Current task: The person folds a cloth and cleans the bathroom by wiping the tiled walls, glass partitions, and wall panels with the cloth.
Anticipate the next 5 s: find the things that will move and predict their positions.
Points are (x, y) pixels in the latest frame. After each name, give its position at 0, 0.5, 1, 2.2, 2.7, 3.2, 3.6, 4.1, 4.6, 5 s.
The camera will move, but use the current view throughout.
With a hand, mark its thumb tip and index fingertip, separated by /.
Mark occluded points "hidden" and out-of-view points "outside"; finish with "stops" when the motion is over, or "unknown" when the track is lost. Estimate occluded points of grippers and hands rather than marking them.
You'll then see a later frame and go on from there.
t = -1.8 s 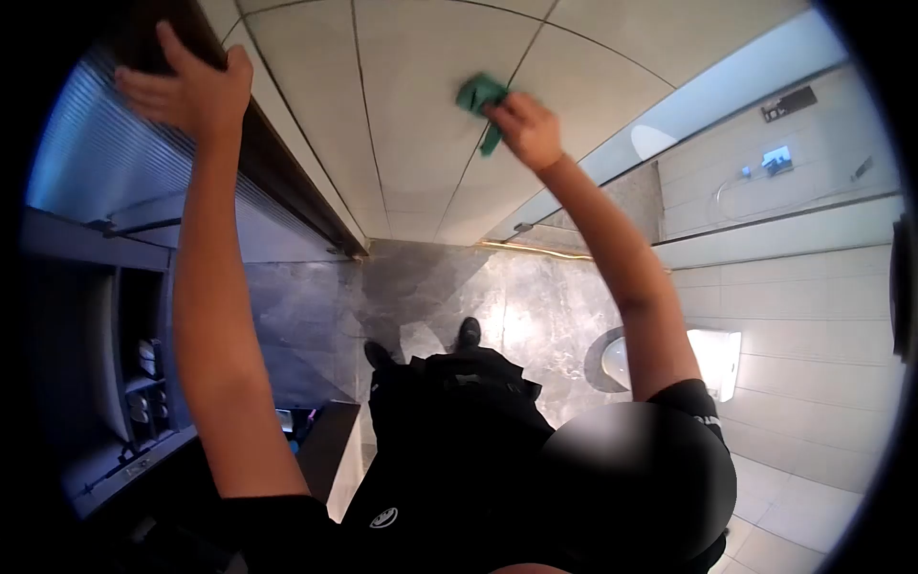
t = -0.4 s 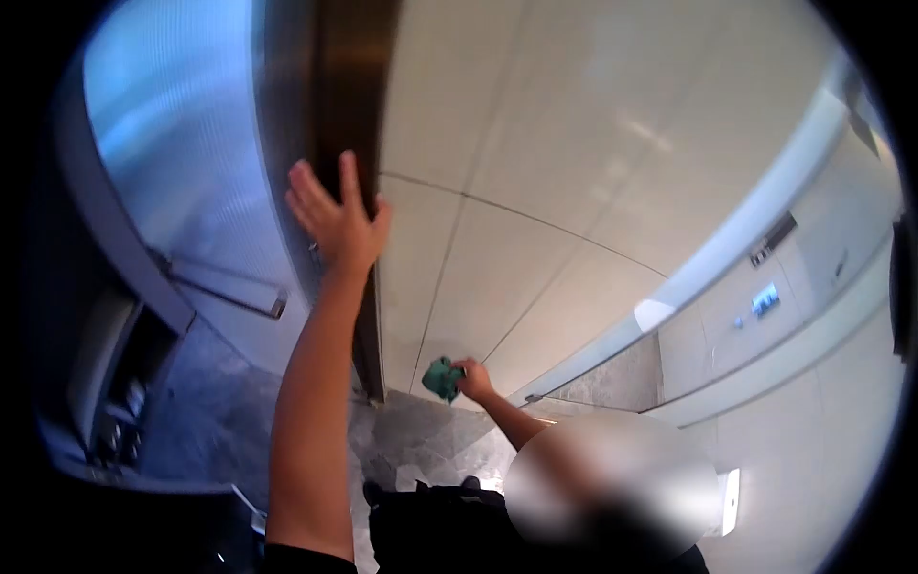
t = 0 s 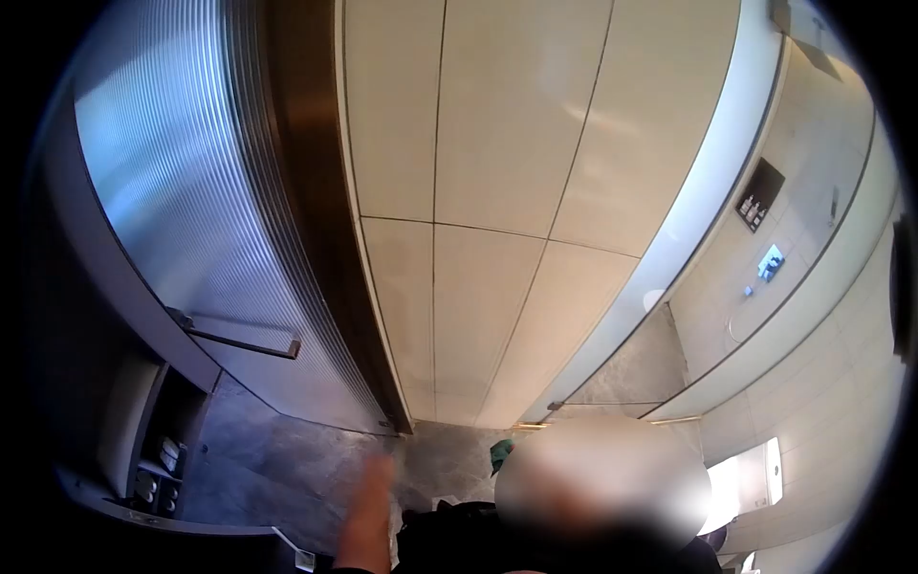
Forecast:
green cleaning cloth: (501, 455) (532, 476) (565, 530) (739, 169) (714, 139) (712, 169) (709, 194) (707, 175) (703, 155) (699, 138)
left hand: (389, 465)/(385, 463) (374, 551)/(369, 552) (426, 486)/(412, 491) (621, 355)/(619, 348) (661, 293)/(664, 268) (651, 297)/(655, 269) (640, 305)/(646, 268) (638, 306)/(644, 269) (641, 303)/(645, 268) (645, 300)/(635, 267)
right hand: (508, 447)/(501, 446) (544, 472)/(530, 469) (578, 529)/(570, 524) (742, 190)/(752, 179) (717, 157)/(716, 148) (768, 50)/(766, 36) (712, 208)/(712, 201) (760, 61)/(759, 44) (731, 76)/(732, 65) (696, 164)/(694, 164)

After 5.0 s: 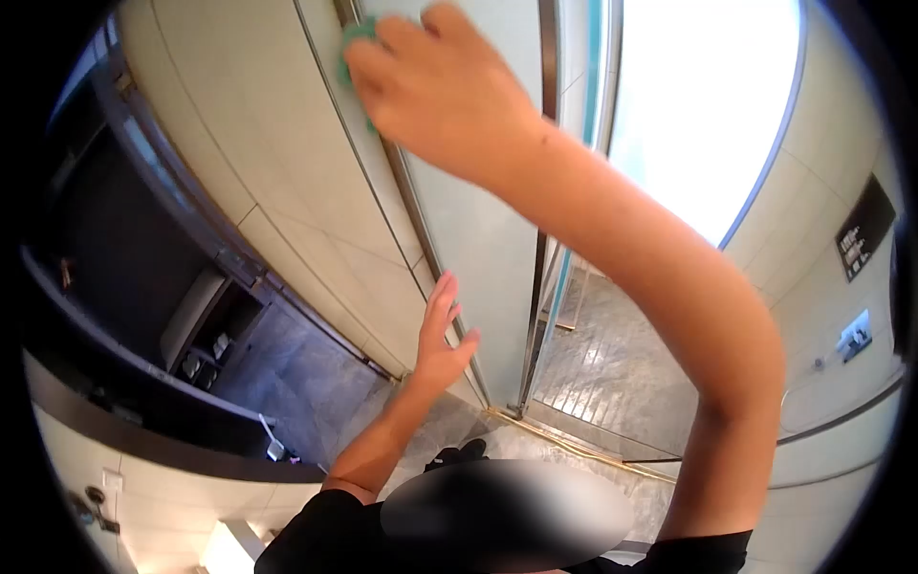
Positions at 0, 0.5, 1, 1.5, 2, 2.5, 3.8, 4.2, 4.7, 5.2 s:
green cleaning cloth: (359, 55) (435, 239) (443, 239) (450, 238) (468, 224) (510, 253) (497, 313) (492, 271) (492, 311) (486, 265)
left hand: (473, 332)/(454, 279) (467, 346)/(437, 296) (456, 348)/(441, 298) (450, 344)/(436, 301) (451, 345)/(440, 303) (452, 344)/(447, 306) (475, 341)/(454, 294) (476, 339)/(451, 293) unknown
right hand: (400, 101)/(402, 101) (462, 280)/(457, 276) outside (471, 270)/(440, 249) (504, 242)/(453, 225) (535, 288)/(493, 261) (516, 330)/(496, 322) (520, 286)/(492, 273) (517, 320)/(493, 314) (517, 281)/(486, 273)

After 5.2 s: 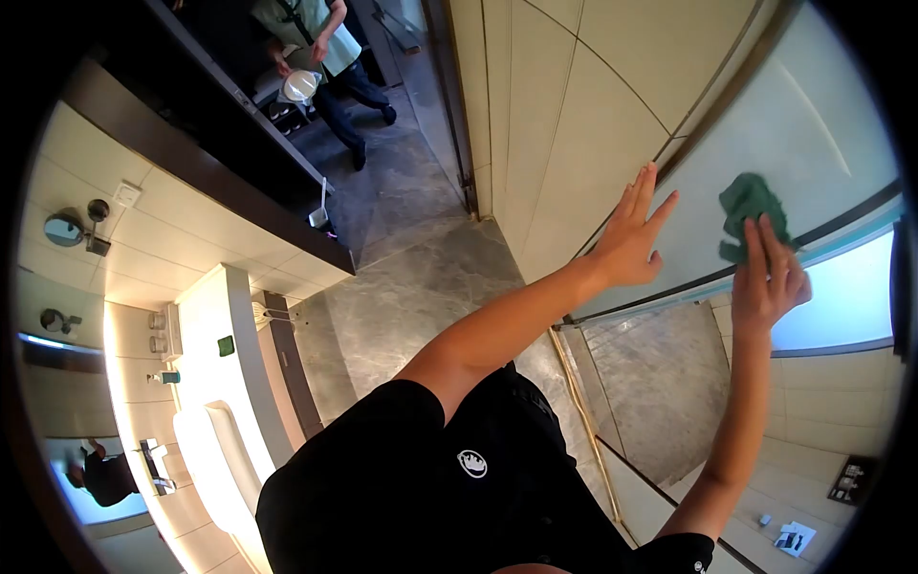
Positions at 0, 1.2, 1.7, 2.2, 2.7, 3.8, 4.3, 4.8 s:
green cleaning cloth: (752, 212) (746, 201) (713, 245) (710, 280) (710, 271) (700, 263) (699, 263) (784, 216)
left hand: (654, 249)/(676, 195) (649, 252)/(671, 197) (661, 260)/(691, 205) (667, 283)/(705, 226) (676, 271)/(706, 215) (676, 265)/(702, 211) (679, 264)/(702, 210) (669, 260)/(698, 208)
right hand: (759, 248)/(752, 219) (764, 236)/(751, 202) (711, 276)/(708, 253) (707, 310)/(707, 288) (710, 307)/(707, 281) (705, 290)/(698, 271) (705, 290)/(699, 271) (798, 252)/(793, 221)

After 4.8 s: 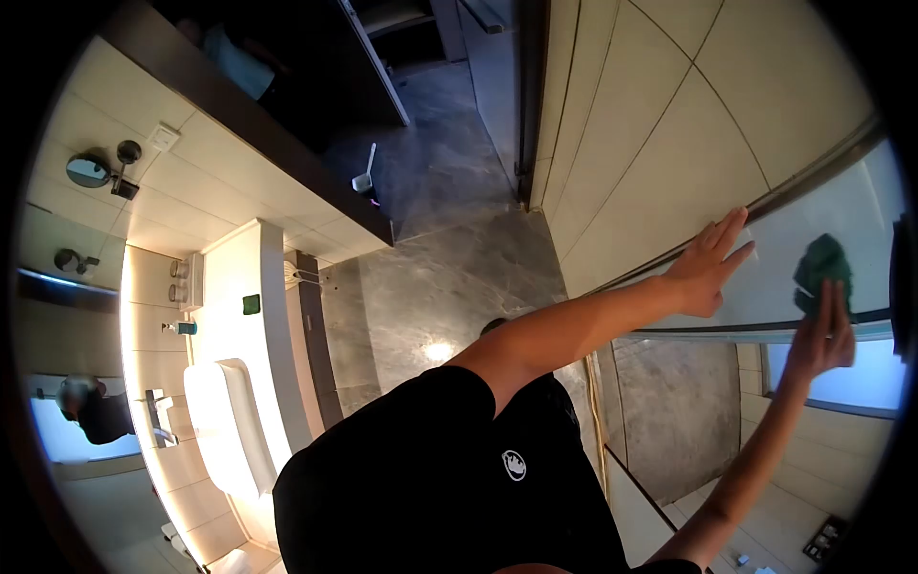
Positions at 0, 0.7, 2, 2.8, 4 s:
green cleaning cloth: (822, 271) (769, 284) (744, 286) (802, 255) (851, 252)
left hand: (714, 288)/(748, 245) (713, 289)/(748, 243) (714, 279)/(748, 238) (710, 278)/(744, 240) (696, 272)/(719, 269)
right hand: (827, 306)/(829, 278) (776, 311)/(774, 289) (744, 314)/(742, 293) (806, 290)/(803, 264) (849, 289)/(858, 258)

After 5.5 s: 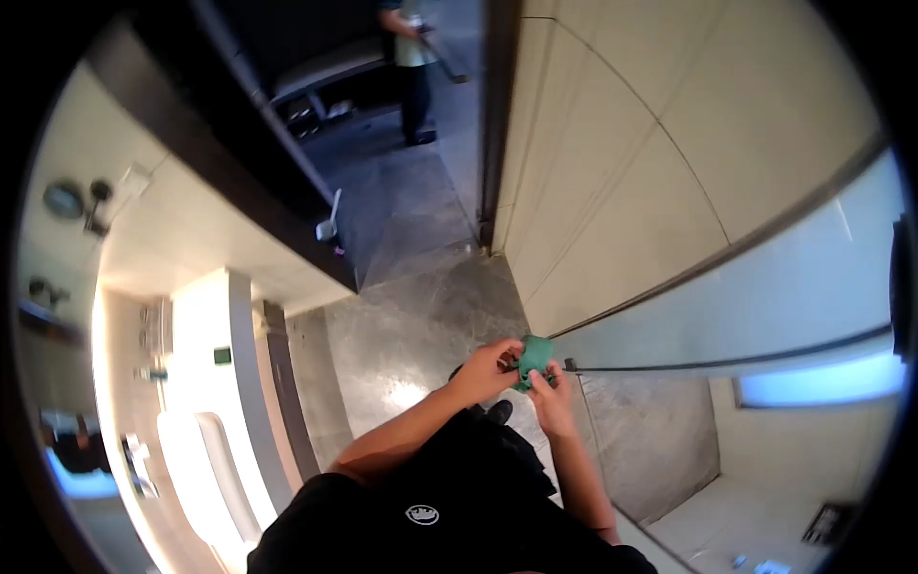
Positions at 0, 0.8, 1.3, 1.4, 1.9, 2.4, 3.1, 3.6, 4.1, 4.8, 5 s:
green cleaning cloth: (532, 359) (383, 368) (250, 317) (231, 306) (107, 173) hidden hidden hidden hidden (85, 121) hidden
left hand: (521, 370)/(524, 350) (373, 370)/(370, 357) (246, 320)/(248, 312) (227, 307)/(230, 301) (108, 173)/(98, 175) unknown
right hand: (532, 372)/(537, 357) (397, 370)/(397, 353) (291, 299)/(296, 299) (282, 280)/(286, 281) (240, 155)/(240, 155) (152, 143)/(152, 109) (151, 130)/(147, 106) (146, 140)/(153, 111) (153, 157)/(163, 115) (157, 139)/(157, 108) (158, 138)/(158, 109)

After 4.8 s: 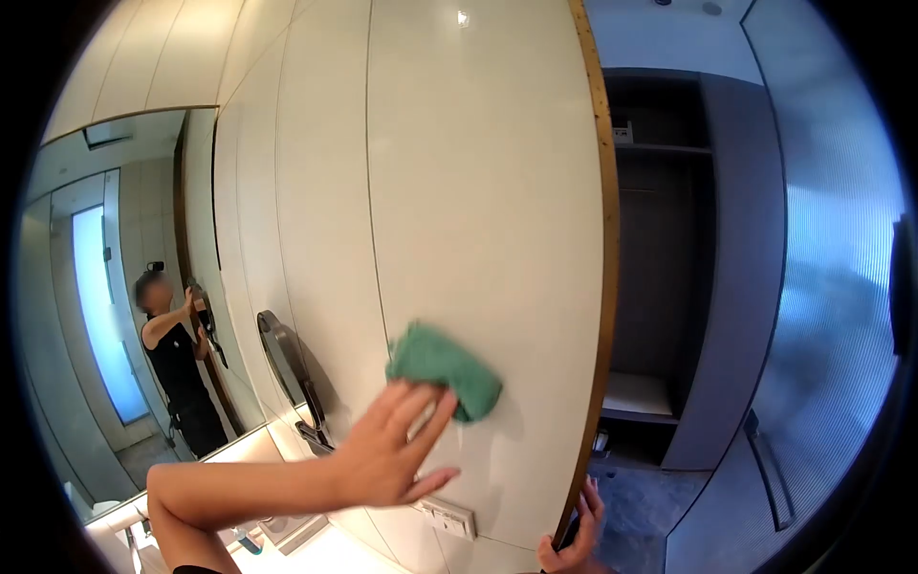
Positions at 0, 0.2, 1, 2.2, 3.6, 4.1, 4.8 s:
green cleaning cloth: (445, 372) (458, 93) (527, 201) (534, 36) (533, 492) (508, 518) (406, 419)
left hand: (450, 470)/(447, 400) (447, 190)/(458, 100) (467, 323)/(542, 234) (506, 78)/(507, 17) (516, 548)/(540, 515) (496, 569)/(519, 538) (393, 479)/(416, 438)

